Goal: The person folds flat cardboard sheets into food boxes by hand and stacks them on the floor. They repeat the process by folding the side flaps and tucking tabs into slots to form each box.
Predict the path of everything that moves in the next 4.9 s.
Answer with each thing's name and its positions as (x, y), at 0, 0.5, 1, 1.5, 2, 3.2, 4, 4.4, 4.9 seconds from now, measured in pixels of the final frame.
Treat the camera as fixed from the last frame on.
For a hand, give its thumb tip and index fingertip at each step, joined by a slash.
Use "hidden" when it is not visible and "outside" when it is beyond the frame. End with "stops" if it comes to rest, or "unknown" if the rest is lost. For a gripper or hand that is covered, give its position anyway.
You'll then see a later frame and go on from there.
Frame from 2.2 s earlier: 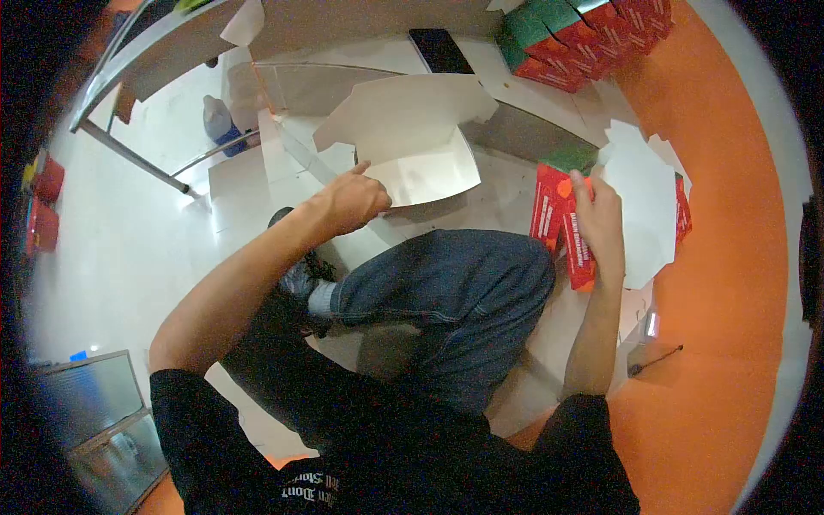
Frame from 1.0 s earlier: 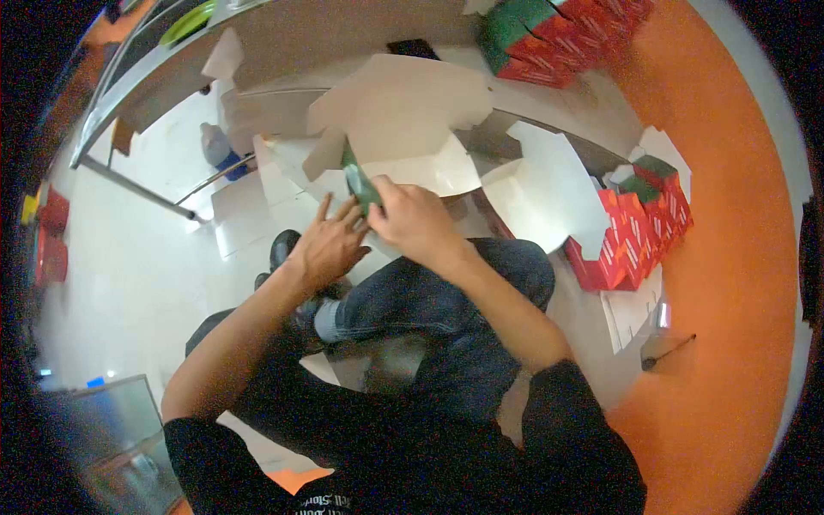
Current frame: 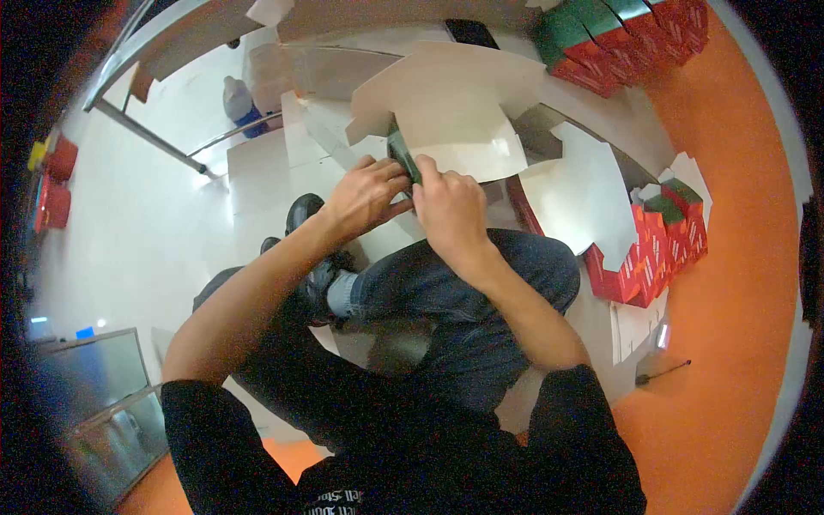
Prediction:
red and green cardboard food box: (453, 131) (478, 133) (480, 129) (478, 155) (484, 162) (434, 144) (440, 156) stops
left hand: (411, 203)/(405, 188) (417, 199)/(421, 180) (415, 205)/(422, 184) (443, 239)/(442, 222) (436, 233)/(428, 197) (380, 158)/(365, 155) (373, 168)/(373, 167) (378, 168)/(377, 166) (380, 133)/(377, 137)
right hand: (427, 188)/(426, 166) (431, 186)/(438, 162) (432, 196)/(438, 169) (429, 184)/(436, 167) (444, 188)/(447, 177) (490, 148)/(503, 142) (503, 171)/(501, 174) (496, 155)/(496, 158) (493, 155)/(491, 160)

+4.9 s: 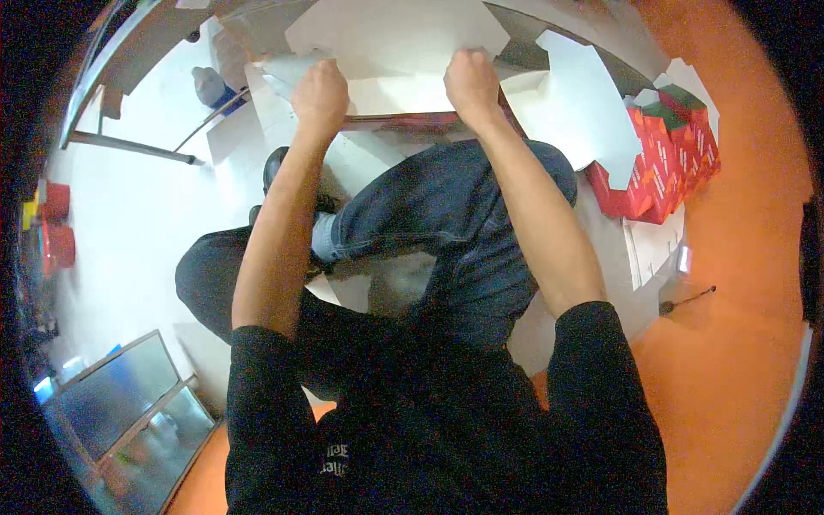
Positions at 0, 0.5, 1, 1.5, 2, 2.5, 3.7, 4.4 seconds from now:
red and green cardboard food box: (399, 71) (401, 68) (378, 88) (381, 82) hidden hidden hidden hidden
red and green cardboard food box: (566, 113) (566, 113) (579, 111) (584, 75) (331, 75) (376, 54) (377, 60) (412, 76)
left hand: (332, 69)/(332, 74) (337, 77)/(336, 82) (351, 118)/(317, 118) (378, 171)/(376, 153) (389, 168)/(387, 148) (378, 164)/(369, 139) (383, 158)/(372, 139) (394, 151)/(363, 111)
right hand: (457, 66)/(457, 71) (453, 90)/(457, 92) (488, 70)/(505, 76) (535, 46)/(541, 44) (374, 158)/(369, 127) (377, 127)/(371, 98) (339, 95)/(352, 82) (349, 90)/(359, 86)

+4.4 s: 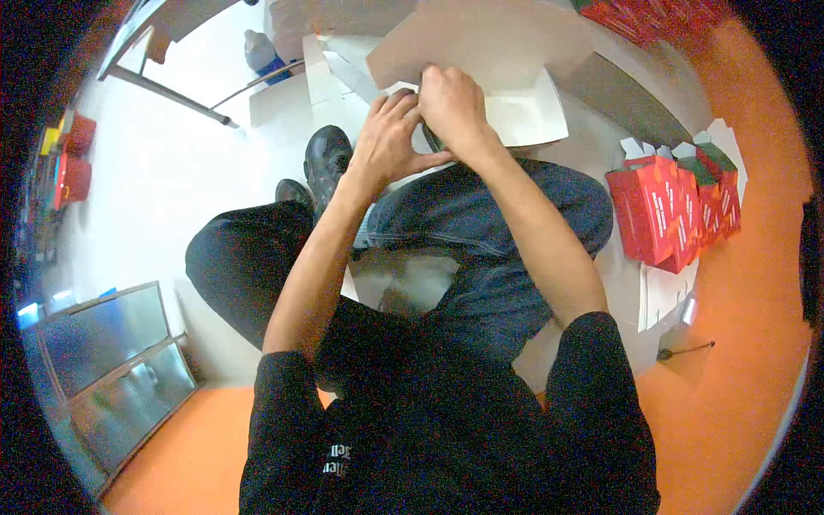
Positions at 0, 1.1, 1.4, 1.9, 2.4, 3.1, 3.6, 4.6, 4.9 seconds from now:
red and green cardboard food box: (489, 88) (483, 101) (492, 99) (487, 87) (509, 86) (490, 75) (494, 72) hidden hidden
red and green cardboard food box: (641, 212) (641, 212) (641, 212) (641, 212) (641, 212) (641, 212) (656, 214) (472, 52) (472, 55)
left hand: (453, 154)/(430, 108) (429, 121)/(429, 101) (427, 86)/(416, 77) (428, 69)/(422, 75) (481, 97)/(446, 75) (480, 147)/(470, 141) (474, 149)/(470, 139) (407, 150)/(417, 124) (394, 162)/(408, 119)
right hand: (421, 85)/(430, 83) (549, 124)/(551, 128) (539, 83)/(542, 88) (538, 76)/(537, 79) (548, 94)/(554, 97) (679, 209)/(694, 204) (660, 220)/(684, 200) (474, 129)/(482, 116) (472, 117)/(476, 104)

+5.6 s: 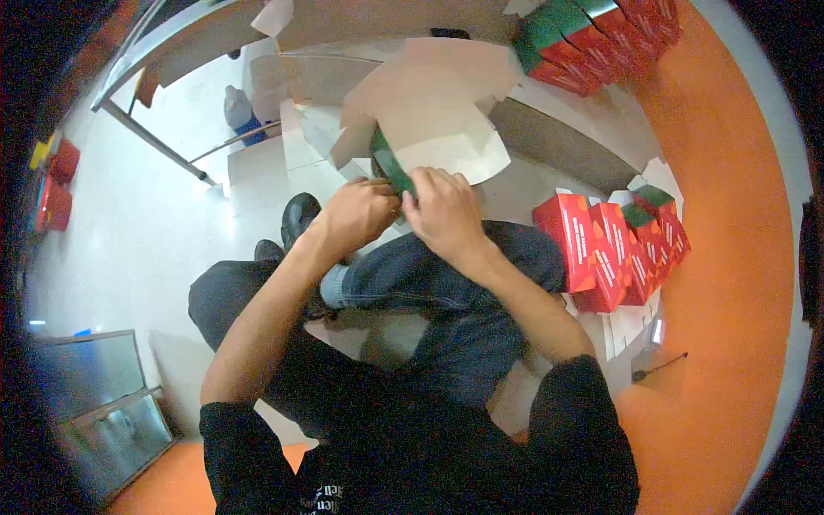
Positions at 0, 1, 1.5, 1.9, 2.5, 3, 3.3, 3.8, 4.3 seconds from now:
red and green cardboard food box: (431, 131) (435, 131) (428, 139) (439, 146) (467, 154) (470, 157) (465, 156) stops
left hand: (392, 221)/(389, 211) (397, 223)/(403, 214) (399, 223)/(398, 212) (398, 225)/(402, 212) (408, 219)/(408, 190) (419, 217)/(409, 180) (431, 181)/(391, 173) (413, 199)/(397, 198) (410, 142)/(407, 145)
right hand: (409, 194)/(417, 183) (412, 193)/(414, 181) (410, 197)/(415, 190) (416, 210)/(423, 200) (417, 152)/(422, 151) (412, 158)/(422, 163) (521, 163)/(533, 168) (510, 186)/(519, 192) (509, 148)/(515, 157)

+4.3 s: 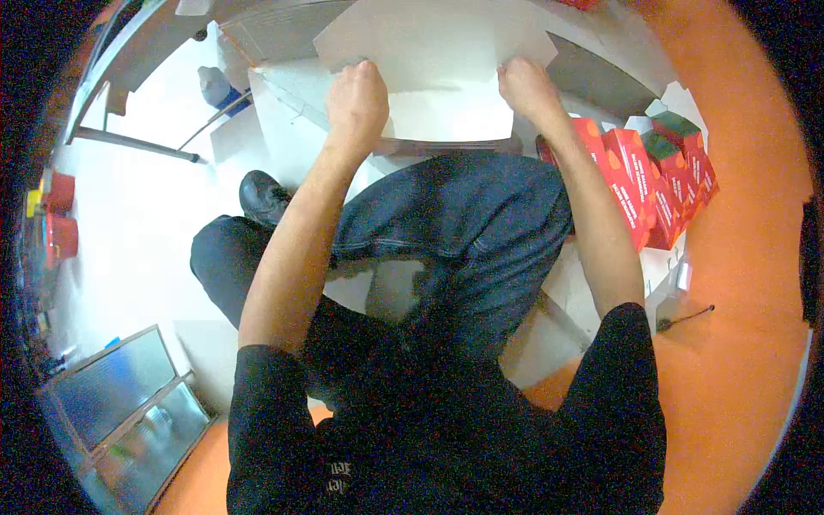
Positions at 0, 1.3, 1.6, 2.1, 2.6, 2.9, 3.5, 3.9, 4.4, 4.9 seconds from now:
red and green cardboard food box: (442, 84) (422, 99) (427, 90) (426, 96) (445, 95) (430, 91) (330, 78) hidden hidden hidden
red and green cardboard food box: (586, 148) (586, 148) (586, 148) (586, 148) (586, 174) (635, 142) (497, 29) (389, 58) (377, 65) (375, 79)
left hand: (371, 79)/(370, 83) (365, 136)/(352, 128) (367, 79)/(353, 88) (363, 82)/(360, 87) (398, 164)/(381, 149) (396, 172)/(401, 168) (386, 161)/(382, 162) (371, 188)/(369, 152) (373, 176)/(369, 157) (369, 180)/(369, 170)
right hand: (495, 69)/(506, 79) (471, 60)/(482, 65) (476, 70)/(489, 82) (478, 78)/(484, 81) (576, 122)/(589, 124) (692, 92)/(671, 86) (465, 126)/(480, 91) (361, 157)/(364, 128) (377, 146)/(383, 132) (368, 145)/(373, 125)

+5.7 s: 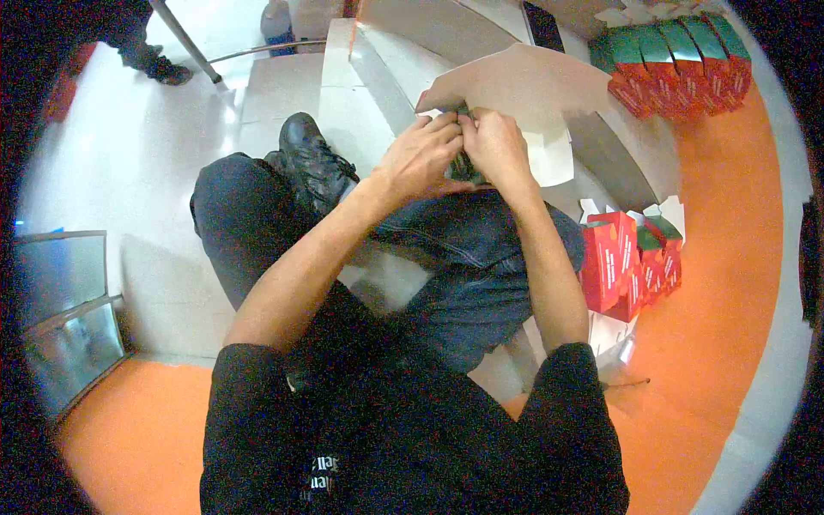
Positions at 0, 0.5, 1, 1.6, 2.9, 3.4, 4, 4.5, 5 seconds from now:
red and green cardboard food box: (521, 122) (522, 133) (517, 130) (519, 126) (510, 136) (515, 130) (516, 132) (499, 113) (493, 117)
left hand: (473, 185)/(472, 137) (478, 120)/(463, 119) (464, 113)/(459, 117) (459, 118)/(460, 105) (460, 127)/(453, 117) (456, 146)/(454, 108) (485, 175)/(486, 157) (444, 163)/(437, 165) (444, 173)/(437, 171)
right hand: (468, 119)/(475, 126) (462, 150)/(467, 146) (566, 165)/(565, 170) (579, 143)/(576, 149) (554, 168)/(559, 160) (557, 166)/(567, 152) (557, 160)/(570, 145) (484, 187)/(479, 164) (493, 171)/(492, 164)

